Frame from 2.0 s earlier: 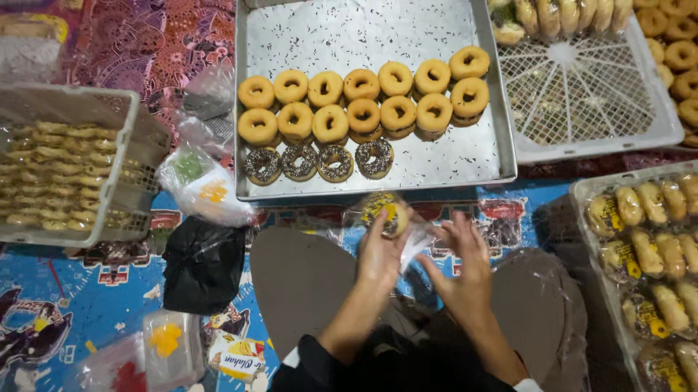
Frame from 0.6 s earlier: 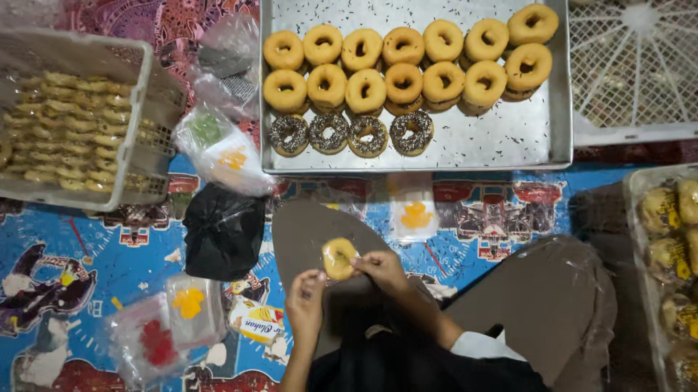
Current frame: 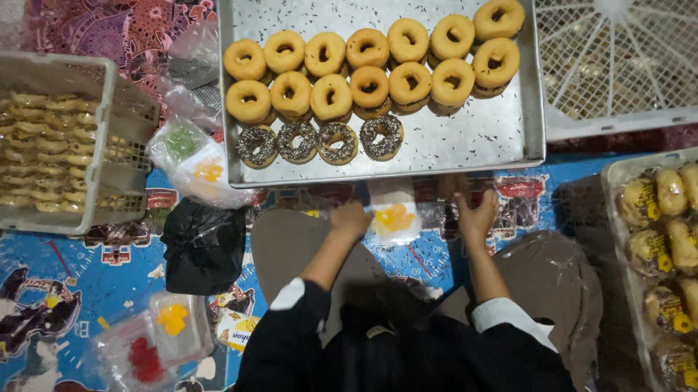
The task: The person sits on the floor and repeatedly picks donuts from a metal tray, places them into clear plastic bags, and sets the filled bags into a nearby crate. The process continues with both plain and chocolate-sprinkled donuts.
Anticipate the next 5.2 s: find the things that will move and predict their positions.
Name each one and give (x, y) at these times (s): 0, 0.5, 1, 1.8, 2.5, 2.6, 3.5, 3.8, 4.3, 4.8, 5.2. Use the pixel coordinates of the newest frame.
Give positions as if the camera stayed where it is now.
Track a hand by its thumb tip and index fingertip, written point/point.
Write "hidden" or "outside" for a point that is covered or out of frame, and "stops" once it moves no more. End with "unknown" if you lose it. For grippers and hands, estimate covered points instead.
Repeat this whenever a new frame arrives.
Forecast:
chocolate-sprinkled donut: (382, 136) (382, 136) (382, 136) (369, 229) (413, 340) (414, 337) (350, 274) (342, 279) (458, 190) stops
chocolate-sprinkled donut: (337, 144) (337, 144) (337, 144) (337, 144) (337, 144) (337, 144) (337, 144) (337, 144) (337, 144) (337, 144) (352, 163)
clear bag with yellow logo: hidden hidden (300, 224) (375, 228) (424, 345) (423, 341) (349, 276) (340, 281) (458, 192) stops
clear bag with yellow logo: hidden hidden hidden hidden hidden hidden hidden hidden hidden (354, 220) (301, 219)
left hand: (374, 212)/(358, 203) (395, 246)/(381, 213) (289, 208)/(312, 198) (369, 218)/(389, 214) (408, 306)/(420, 309) (406, 290)/(428, 294) (323, 278)/(330, 277) (327, 302)/(323, 290) (387, 230)/(370, 202) (334, 214)/(346, 208) (271, 208)/(298, 188)
right hand: (457, 193)/(477, 190) (385, 226)/(392, 222) (384, 184)/(406, 136) (406, 263)/(426, 221) (465, 279)/(453, 259) (472, 281)/(454, 256) (373, 261)/(366, 260) (356, 279)/(358, 270) (399, 202)/(396, 183) (378, 224)/(372, 203) (342, 184)/(364, 124)

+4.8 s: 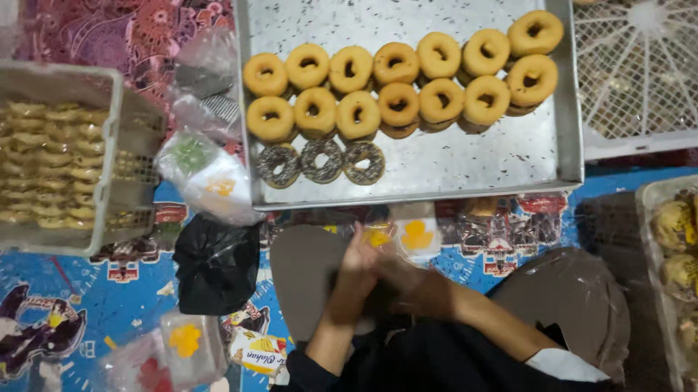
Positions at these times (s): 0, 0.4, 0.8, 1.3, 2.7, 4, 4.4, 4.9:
chocolate-sprinkled donut: (363, 163) (377, 186) (418, 250) (461, 302) (458, 221) hidden hidden hidden
clear bag with yellow logo: (376, 240) (323, 240) (403, 242) (462, 293) (456, 223) hidden hidden hidden
left hand: (355, 233)/(366, 226) (294, 230)/(320, 209) (388, 238)/(398, 222) (449, 270)/(455, 260) (437, 235)/(434, 225) (402, 251)/(396, 237) (400, 256)/(383, 222) (303, 241)/(327, 236)
right hand: (403, 246)/(396, 223) (369, 208)/(392, 148) (413, 273)/(467, 217) (489, 282)/(482, 262) (467, 226)/(465, 220) (674, 333)/(689, 321) (406, 225)/(408, 220) (352, 296)/(344, 260)

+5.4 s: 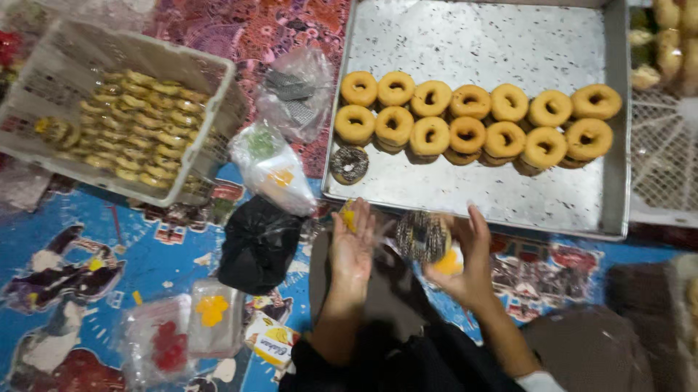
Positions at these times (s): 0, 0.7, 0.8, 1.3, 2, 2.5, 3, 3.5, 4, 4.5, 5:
chocolate-sprinkled donut: (422, 236) (491, 276) (512, 300) (443, 301) (366, 301) (507, 244) stops
chocolate-sprinkled donut: (349, 164) (349, 164) (349, 164) (349, 164) (349, 164) (349, 164) (349, 164) (388, 184) (474, 244) (513, 284) (491, 384)
clear bag with yellow logo: (353, 229) (500, 281) (524, 298) (447, 301) (367, 303) (507, 246) stops
clear bag with yellow logo: hidden hidden hidden hidden hidden hidden (404, 234) (332, 216) (449, 232) (515, 282) (497, 376)
left hand: (335, 215)/(358, 200) (484, 259)/(474, 241) (494, 269)/(499, 260) (516, 372)/(523, 375) (352, 311)/(350, 303) (427, 258)/(424, 217) (391, 233)/(388, 223) (310, 203)/(330, 186) (452, 221)/(456, 208) (495, 259)/(489, 245) (513, 330)/(519, 334)
right hand: (418, 251)/(460, 198) (533, 278)/(539, 263) (546, 282)/(544, 269) (582, 334)/(559, 282) (385, 301)/(387, 301) (455, 232)/(460, 220) (423, 272)/(413, 245) (381, 204)/(417, 148) (474, 268)/(564, 227) (540, 277)/(539, 262) (600, 336)/(605, 322)

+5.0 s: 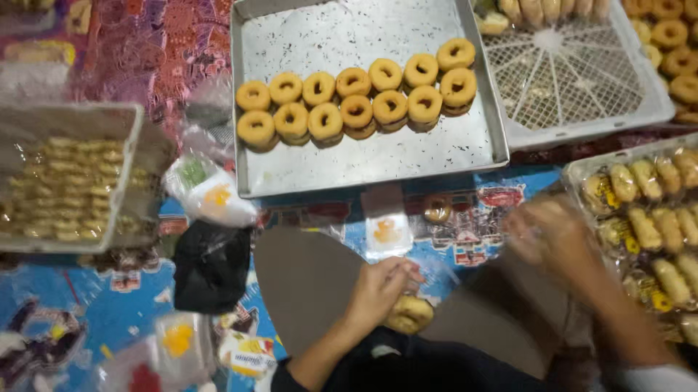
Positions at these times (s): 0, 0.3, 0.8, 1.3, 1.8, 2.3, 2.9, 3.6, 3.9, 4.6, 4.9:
chocolate-sprinkled donut: (408, 314) (426, 295) (394, 280) (380, 240) (449, 198) stops
chocolate-sprinkled donut: (424, 103) (424, 103) (424, 103) (424, 103) (424, 103) (424, 103) (419, 228) (408, 203) (437, 256) (397, 304) (311, 251)
clear bag with yellow logo: (409, 305) (427, 291) (394, 277) (379, 241) (449, 200) stops
clear bag with yellow logo: hidden hidden hidden hidden hidden (340, 215) (398, 195) (405, 203) (437, 248) (397, 301) (311, 254)
left hand: (414, 260)/(425, 263) (421, 278)/(430, 281) (369, 251)/(380, 245) (355, 272)/(354, 255) (384, 225)/(369, 196) (332, 201)/(353, 199) (378, 172)/(392, 160) (417, 214)/(402, 193) (420, 225)/(429, 220) (371, 255)/(391, 251) (302, 273)/(303, 271)
right hand: (483, 243)/(483, 229) (475, 237)/(477, 215) (406, 252)/(395, 248) (390, 238)/(394, 227) (383, 198)/(383, 192) (401, 183)/(397, 172) (442, 225)/(427, 212) (431, 226)/(442, 201) (454, 236)/(445, 217) (398, 273)/(394, 269) (342, 264)/(343, 257)

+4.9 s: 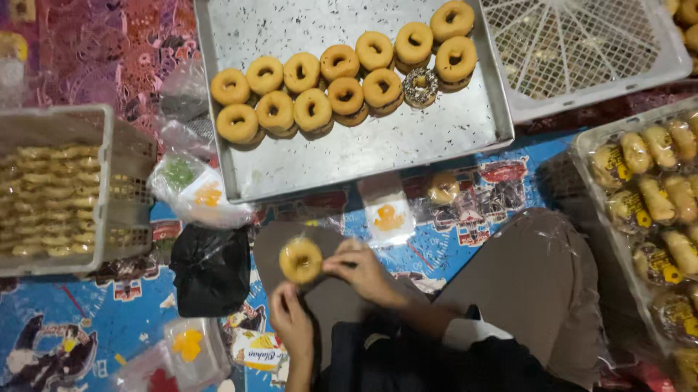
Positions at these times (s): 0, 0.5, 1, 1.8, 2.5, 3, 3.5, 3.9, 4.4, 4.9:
chocolate-sprinkled donut: (301, 260) (424, 191) (580, 265) hidden hidden hidden hidden hidden hidden hidden
chocolate-sprinkled donut: (455, 60) (455, 60) (455, 60) (455, 60) (455, 60) (455, 60) (454, 132) (410, 217) (418, 252) (424, 324)
clear bag with yellow logo: (302, 262) (422, 196) (562, 271) hidden hidden hidden hidden hidden hidden hidden
clear bag with yellow logo: hidden hidden hidden hidden (365, 199) (361, 179) (365, 190) (399, 205) (416, 243) (425, 322)
left hand: (294, 285)/(295, 282) (411, 203)/(409, 196) (400, 230)/(401, 224) (346, 219)/(340, 209) (349, 204)/(360, 199) (339, 166)/(365, 158) (345, 172)/(368, 162) (402, 191)/(401, 178) (395, 223)/(400, 214) (406, 278)/(425, 269)
right hand: (335, 269)/(335, 262) (428, 191)/(429, 189) (562, 298)/(569, 275) (569, 245)/(581, 220) (376, 228)/(364, 213) (457, 84)/(467, 71) (464, 136)/(449, 127) (428, 224)/(421, 196) (434, 219)/(426, 204) (451, 289)/(438, 269)

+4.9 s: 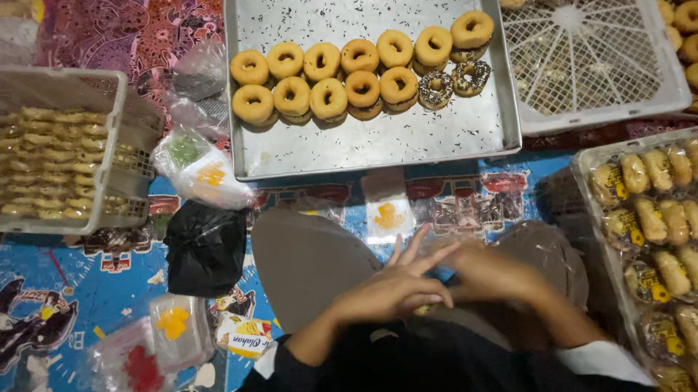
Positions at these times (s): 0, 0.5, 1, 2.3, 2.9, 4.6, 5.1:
chocolate-sprinkled donut: (423, 307) (320, 243) (446, 194) hidden (455, 192) (455, 192) hidden
chocolate-sprinkled donut: (470, 77) (470, 77) (470, 77) (475, 157) (406, 186) (411, 222) (450, 196)
clear bag with yellow logo: (424, 306) (320, 239) (445, 187) hidden (455, 194) (455, 194) hidden
clear bag with yellow logo: hidden hidden hidden (381, 171) (403, 187) (410, 224) (450, 198)
left hand: (410, 264)/(429, 258) (316, 274)/(311, 273) (383, 231)/(369, 209) (361, 150)/(384, 142) (413, 188)/(420, 186) (379, 276)/(370, 248) (387, 227)/(366, 207)
right hand: (449, 284)/(439, 264) (352, 256)/(352, 255) (428, 197)/(440, 190) (475, 175)/(536, 107) (443, 219)/(468, 187) (415, 221)/(424, 210) (378, 198)/(372, 182)

